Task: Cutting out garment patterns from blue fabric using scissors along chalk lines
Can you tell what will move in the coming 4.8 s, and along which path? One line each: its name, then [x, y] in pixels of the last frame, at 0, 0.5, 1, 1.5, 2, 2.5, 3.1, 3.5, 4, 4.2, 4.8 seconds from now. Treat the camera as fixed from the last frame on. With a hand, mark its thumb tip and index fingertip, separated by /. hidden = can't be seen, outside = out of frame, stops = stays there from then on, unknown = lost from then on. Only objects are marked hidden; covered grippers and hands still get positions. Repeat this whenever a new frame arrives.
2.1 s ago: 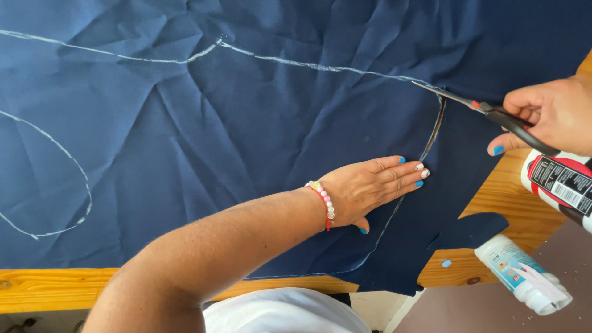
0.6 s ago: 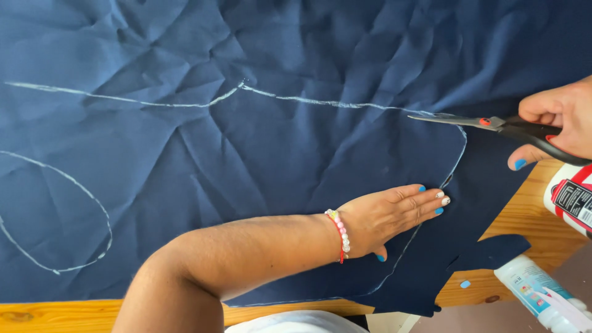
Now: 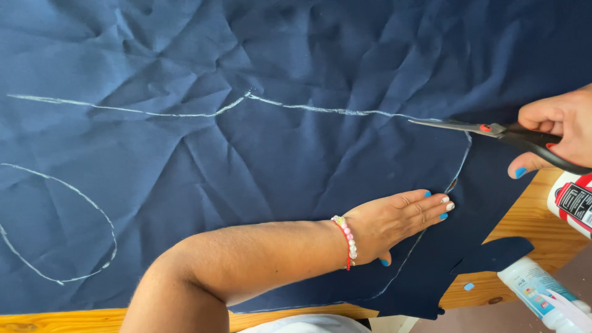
black and red scissors: [496, 130] [489, 130] [478, 130] [468, 129] [459, 128] [447, 127] [434, 127] [424, 128] [410, 129] [409, 128] [393, 128]
right hand: [506, 174]/[542, 150] [498, 171]/[541, 147] [489, 172]/[527, 147] [478, 171]/[526, 143] [468, 170]/[508, 143] [457, 171]/[503, 137] [445, 167]/[492, 135] [435, 173]/[478, 141] [421, 177]/[462, 143] [418, 173]/[461, 143] [402, 176]/[445, 144]

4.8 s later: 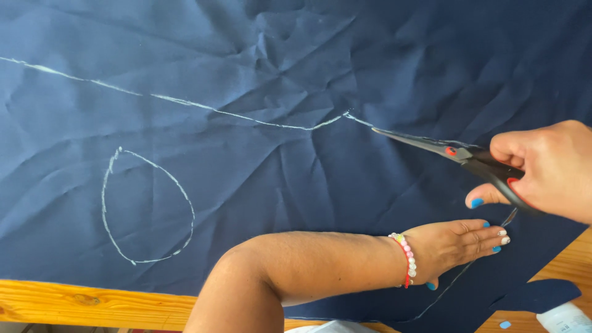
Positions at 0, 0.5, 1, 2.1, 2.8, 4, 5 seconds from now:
black and red scissors: [462, 155] [452, 154] [444, 156] [429, 150] [429, 149] [430, 133] [444, 93]
left hand: [434, 287]/[498, 250] [433, 286]/[498, 252] [431, 288]/[499, 250] [431, 285]/[496, 250] [433, 287]/[498, 251] [428, 289]/[499, 252] [445, 276]/[498, 253]
right hand: [467, 202]/[516, 177] [457, 198]/[503, 173] [448, 200]/[497, 177] [434, 195]/[481, 173] [433, 190]/[487, 173] [441, 181]/[491, 139] [492, 126]/[526, 63]

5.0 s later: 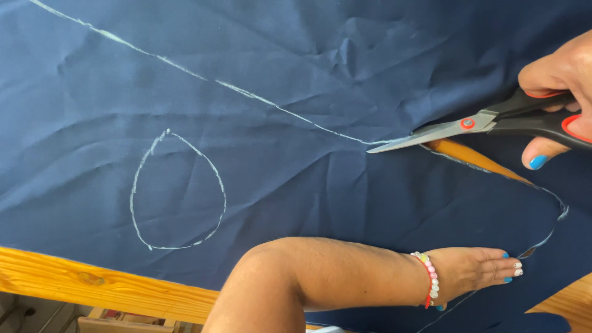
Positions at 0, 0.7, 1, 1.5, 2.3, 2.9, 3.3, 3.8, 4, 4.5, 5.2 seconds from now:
black and red scissors: [483, 122] [481, 124] [471, 138] [461, 145] [446, 157] [432, 167] [426, 168] [425, 163] [421, 175] [417, 178] [409, 175]
left hand: [451, 298]/[507, 283] [455, 293]/[508, 282] [455, 292]/[509, 282] [452, 298]/[508, 284] [452, 300]/[511, 284] [447, 305]/[512, 284] [445, 305]/[510, 285] outside/[504, 326] [354, 331]/[427, 316] [301, 278]/[390, 242] [307, 274]/[390, 241]
right hand: [526, 161]/[573, 107] [513, 164]/[568, 123] [496, 182]/[553, 139] [478, 187]/[541, 145] [454, 202]/[519, 167] [435, 214]/[496, 188] [431, 214]/[491, 194] [430, 212]/[484, 191] [423, 225]/[471, 204] [415, 227]/[466, 201] [407, 227]/[458, 199]

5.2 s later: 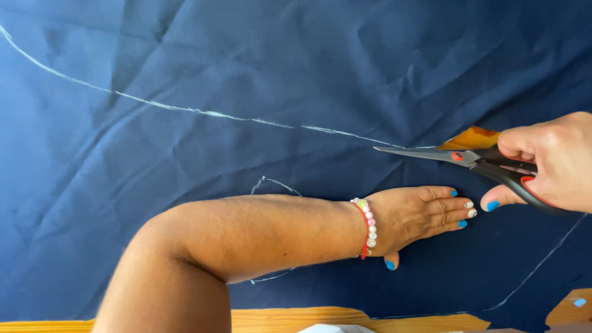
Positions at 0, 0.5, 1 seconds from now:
black and red scissors: [468, 159] [464, 162] [454, 160]
right hand: [481, 207]/[524, 170] [471, 204]/[522, 174] [463, 203]/[511, 175]

